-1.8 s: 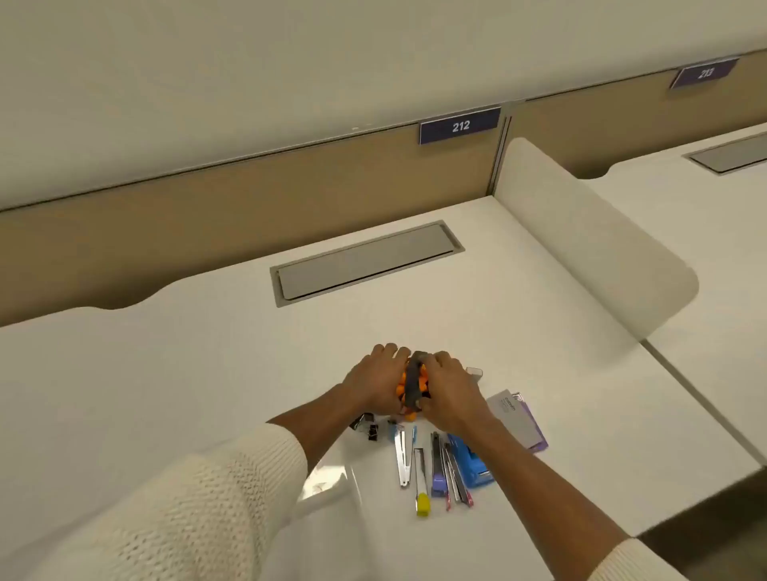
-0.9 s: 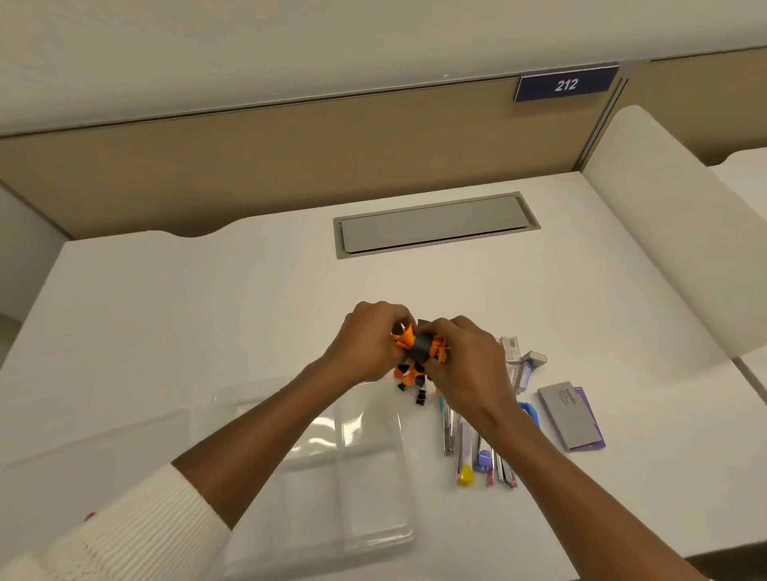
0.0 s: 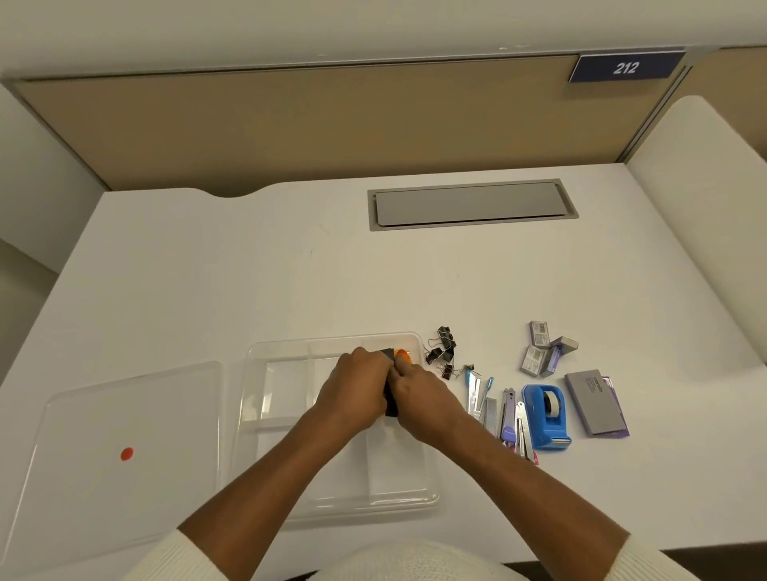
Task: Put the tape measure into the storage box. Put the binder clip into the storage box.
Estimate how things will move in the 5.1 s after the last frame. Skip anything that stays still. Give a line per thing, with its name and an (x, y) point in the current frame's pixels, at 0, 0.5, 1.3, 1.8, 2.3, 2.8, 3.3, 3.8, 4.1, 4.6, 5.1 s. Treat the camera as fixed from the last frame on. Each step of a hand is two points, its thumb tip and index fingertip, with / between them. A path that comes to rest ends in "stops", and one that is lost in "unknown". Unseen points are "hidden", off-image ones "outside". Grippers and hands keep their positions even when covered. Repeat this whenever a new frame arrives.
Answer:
black binder clips: (442, 352) (442, 352) (442, 352) (442, 352) (453, 339) (457, 339) (464, 330) (399, 331) (348, 365) (330, 367) (336, 373)
left hand: (374, 387)/(380, 389) (398, 388)/(396, 376) (402, 387)/(393, 371) (427, 354)/(446, 312) (441, 359)/(453, 329) (438, 366)/(443, 332) (448, 338)/(448, 323) (386, 343)/(382, 323) (347, 385)/(345, 363) (327, 388)/(332, 384) (348, 370)/(348, 363)
right hand: (404, 396)/(390, 373) (413, 425)/(393, 393) (430, 400)/(410, 391) (440, 386)/(456, 341) (459, 347)/(455, 330) (467, 346)/(461, 337) (472, 333)/(476, 324) (406, 343)/(407, 331) (358, 364)/(354, 356) (335, 375)/(334, 361) (388, 368)/(377, 359)

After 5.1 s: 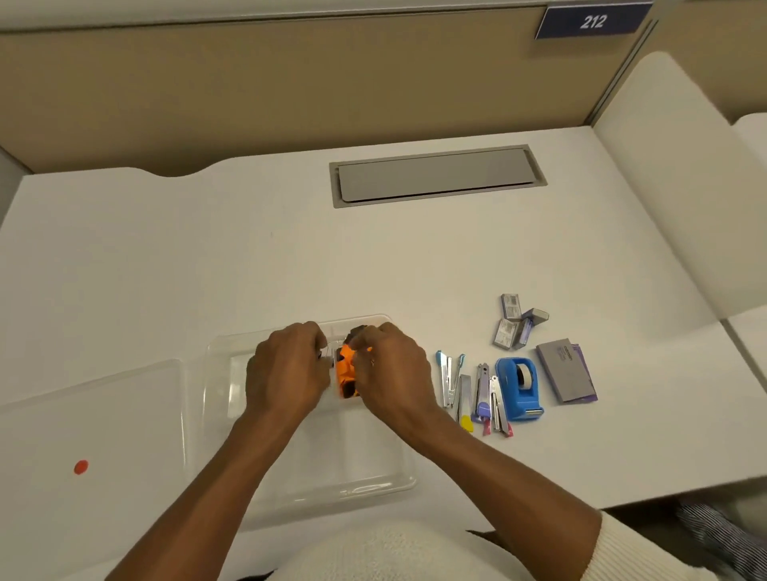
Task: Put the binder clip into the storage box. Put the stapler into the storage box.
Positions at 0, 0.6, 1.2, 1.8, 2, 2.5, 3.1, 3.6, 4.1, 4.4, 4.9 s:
blue and yellow staplers: (455, 388) (455, 388) (494, 388) (483, 367) (484, 367) (476, 361) (239, 364) (234, 375) (238, 360) (244, 359) (247, 369)
purple and pink staplers: (490, 399) (490, 399) (497, 387) (486, 385) (486, 386) (490, 388) (284, 371) (252, 369) (258, 365) (261, 369) (267, 366)
left hand: (320, 358)/(319, 351) (491, 411)/(450, 362) (478, 408)/(451, 359) (467, 383)/(448, 354) (466, 378)/(449, 359) (468, 393)/(449, 361) (268, 369)/(241, 376) (253, 378)/(227, 383) (241, 367)/(224, 357) (242, 360)/(232, 360) (249, 370)/(238, 387)
right hand: (362, 354)/(349, 345) (489, 403)/(511, 396) (486, 403)/(500, 383) (479, 423)/(493, 401) (473, 422)/(488, 406) (471, 402)/(489, 377) (282, 372)/(292, 346) (248, 367)/(261, 343) (253, 356)/(268, 341) (255, 359)/(271, 344) (262, 361)/(275, 342)

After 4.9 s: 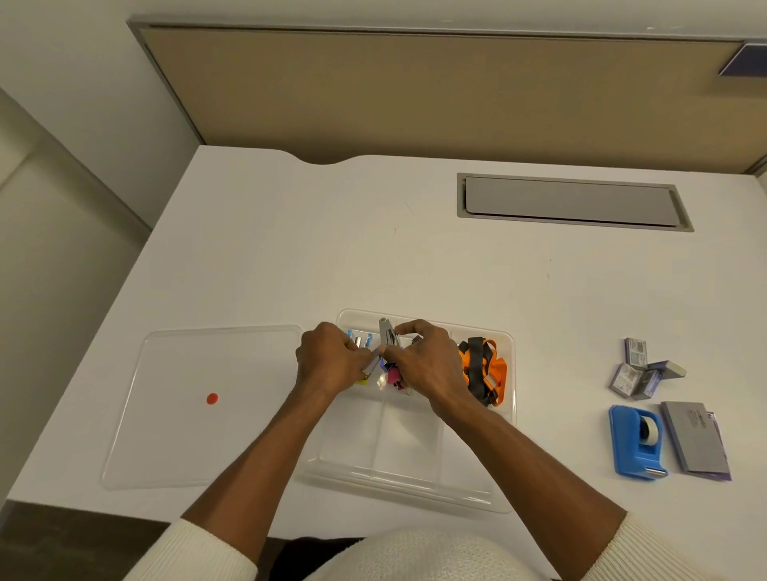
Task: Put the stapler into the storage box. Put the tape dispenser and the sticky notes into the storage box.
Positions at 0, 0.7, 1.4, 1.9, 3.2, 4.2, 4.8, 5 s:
purple and pink staplers: (388, 352) (369, 342) (360, 354) stops
blue tape dispenser: (636, 442) (636, 442) (636, 442) (636, 442) (612, 444) (423, 445) stops
gray and purple sticky notes: (696, 440) (696, 440) (696, 440) (685, 421) (675, 443) (467, 433) (456, 437) (475, 449)
left hand: (369, 352)/(356, 365) (338, 352)/(327, 358) (348, 359)/(326, 337) (624, 423)/(598, 401) (613, 480)/(623, 397) (439, 494)/(444, 406) (441, 496)/(442, 409) (443, 491)/(439, 423)
right hand: (385, 347)/(396, 332) (362, 348)/(372, 326) (446, 377)/(447, 371) (693, 436)/(709, 431) (671, 437)/(717, 438) (454, 452)/(491, 417) (458, 471)/(479, 432) (484, 439)/(498, 424)

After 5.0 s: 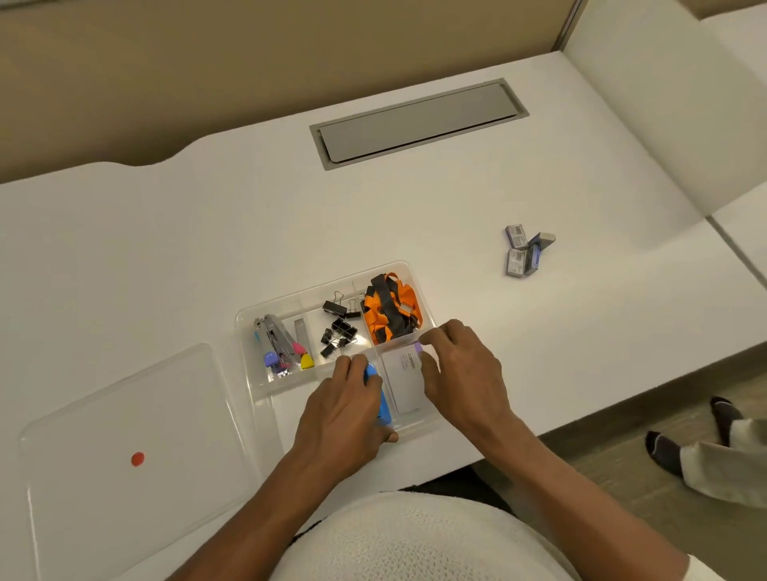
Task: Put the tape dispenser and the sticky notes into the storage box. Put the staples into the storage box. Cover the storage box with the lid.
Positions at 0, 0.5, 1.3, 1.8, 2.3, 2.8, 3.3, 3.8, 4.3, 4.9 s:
small staple boxes: (516, 250) (516, 250) (520, 250) (528, 255) (515, 267) (424, 303) (301, 406) (298, 421) (300, 426) (302, 433)
small staple boxes: (538, 249) (538, 249) (557, 255) (568, 259) (563, 262) (467, 290) (328, 391) (311, 409) stops
left hand: (402, 423)/(379, 368) (499, 307)/(473, 283) (529, 280)/(539, 222) (537, 273)/(532, 249) (523, 272)/(513, 272) (432, 298)/(422, 294) (310, 397)/(288, 386) (290, 404)/(276, 389) (141, 421)/(129, 439) (91, 485)/(26, 524)
right hand: (422, 363)/(428, 344) (533, 293)/(558, 246) (539, 270)/(560, 239) (546, 271)/(567, 246) (542, 270)/(557, 250) (454, 317)/(459, 273) (315, 429)/(308, 362) (306, 434)/(288, 387) (230, 428)/(224, 414) (183, 474)/(202, 398)

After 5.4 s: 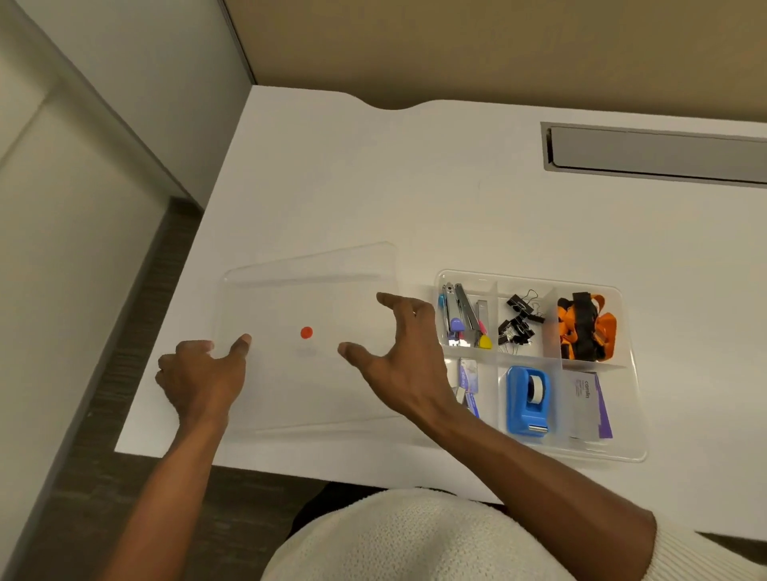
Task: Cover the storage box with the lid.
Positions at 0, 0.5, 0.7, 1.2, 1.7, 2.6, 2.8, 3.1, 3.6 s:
clear lid with red dot: (307, 333) (488, 340) (529, 356) (537, 359) (541, 359) (539, 357) (538, 355) (539, 359) (546, 358)
left hand: (248, 336)/(210, 347) (411, 344)/(380, 331) (453, 367)/(422, 343) (480, 356)/(432, 345) (493, 367)/(454, 308) (498, 370)/(459, 310) (498, 370)/(458, 310) (508, 347)/(467, 285) (516, 348)/(478, 282)
right hand: (344, 344)/(382, 292) (528, 349)/(578, 313) (569, 374)/(623, 342) (578, 376)/(625, 338) (576, 378)/(636, 335) (565, 357)/(606, 299) (563, 357)/(604, 299) (562, 360)/(610, 299) (568, 358)/(607, 302)

